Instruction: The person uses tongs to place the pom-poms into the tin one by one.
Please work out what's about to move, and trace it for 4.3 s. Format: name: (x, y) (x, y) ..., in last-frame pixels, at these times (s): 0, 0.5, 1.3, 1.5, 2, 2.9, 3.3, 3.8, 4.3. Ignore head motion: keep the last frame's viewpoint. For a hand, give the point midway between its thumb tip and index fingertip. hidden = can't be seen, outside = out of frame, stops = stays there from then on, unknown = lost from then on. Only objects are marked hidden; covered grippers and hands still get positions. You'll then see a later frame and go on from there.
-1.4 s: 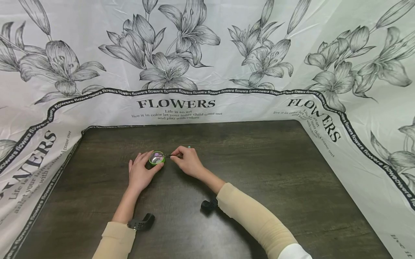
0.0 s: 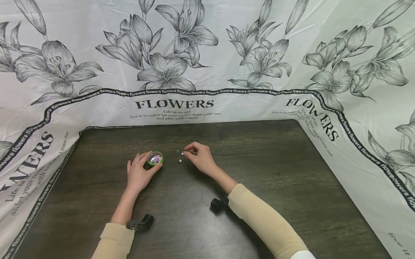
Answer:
thin dark metal tongs: (184, 152) (198, 151) (200, 154) (200, 155) (199, 155) (200, 155) (200, 155) (198, 150) (190, 148)
large teal pom-pom: (190, 154) (190, 154) (190, 154) (190, 154) (190, 154) (190, 154) (190, 154) (188, 149) (180, 147)
right hand: (182, 153) (198, 152) (202, 157) (201, 157) (200, 157) (201, 158) (202, 157) (199, 152) (192, 151)

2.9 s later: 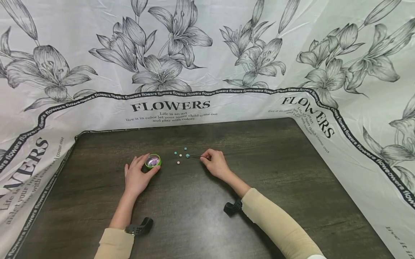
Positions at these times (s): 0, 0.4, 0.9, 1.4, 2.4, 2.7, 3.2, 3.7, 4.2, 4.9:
thin dark metal tongs: (197, 156) (197, 156) (195, 152) (188, 149) (167, 156) (165, 158) (164, 160) (164, 160) (171, 157) (186, 154)
large teal pom-pom: (187, 155) (188, 155) (186, 150) (177, 149) (156, 156) (153, 159) (153, 160) hidden hidden hidden
right hand: (198, 159) (199, 158) (197, 153) (189, 152) (169, 158) (166, 160) (166, 162) (166, 162) (171, 160) (185, 157)

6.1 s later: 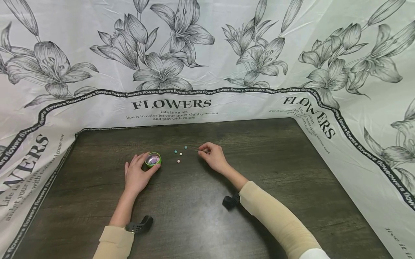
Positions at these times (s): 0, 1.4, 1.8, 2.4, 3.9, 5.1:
thin dark metal tongs: (195, 150) (195, 149) (195, 149) (196, 149) (169, 153) (172, 154)
small teal pom-pom: (185, 147) (185, 147) (185, 147) (186, 147) (158, 152) hidden
right hand: (196, 151) (196, 151) (197, 151) (196, 151) (171, 155) (172, 156)

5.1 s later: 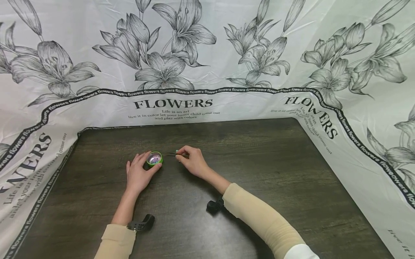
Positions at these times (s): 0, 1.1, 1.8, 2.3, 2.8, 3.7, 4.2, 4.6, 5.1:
thin dark metal tongs: (173, 154) (191, 153) (192, 154) (191, 154) (192, 154) (192, 154) (190, 151) (184, 150) (174, 151)
small white pom-pom: (182, 153) (182, 153) (182, 153) (182, 153) (182, 153) (182, 154) (180, 150) (173, 149) (163, 150)
right hand: (174, 156) (190, 155) (193, 156) (193, 157) (193, 157) (193, 156) (191, 153) (185, 151) (175, 153)

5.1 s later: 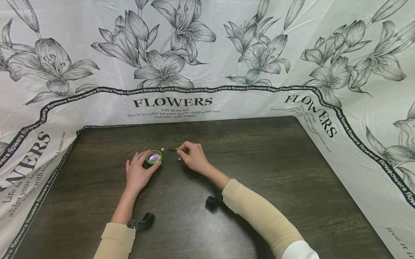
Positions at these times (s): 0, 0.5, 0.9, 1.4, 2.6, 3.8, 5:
thin dark metal tongs: (173, 150) (168, 154) (168, 153) (174, 151) (186, 150) stops
right hand: (175, 152) (169, 155) (169, 154) (173, 153) (186, 152) stops

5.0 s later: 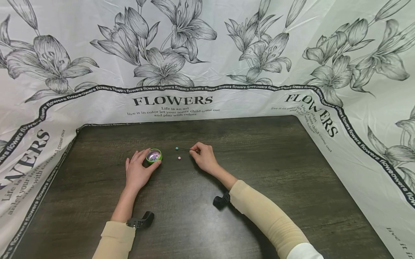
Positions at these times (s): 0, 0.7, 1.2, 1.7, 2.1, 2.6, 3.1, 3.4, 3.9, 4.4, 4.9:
thin dark metal tongs: (187, 150) (185, 143) (178, 143) (168, 150) (167, 151) (169, 151) (177, 150) (183, 151) (189, 153) (190, 157) (190, 158)
small teal pom-pom: (177, 148) (175, 141) (167, 142) (157, 150) (156, 151) hidden hidden hidden hidden hidden hidden
right hand: (187, 152) (186, 145) (179, 145) (170, 152) (168, 154) (170, 153) (176, 153) (182, 152) (189, 154) (193, 159) (193, 160)

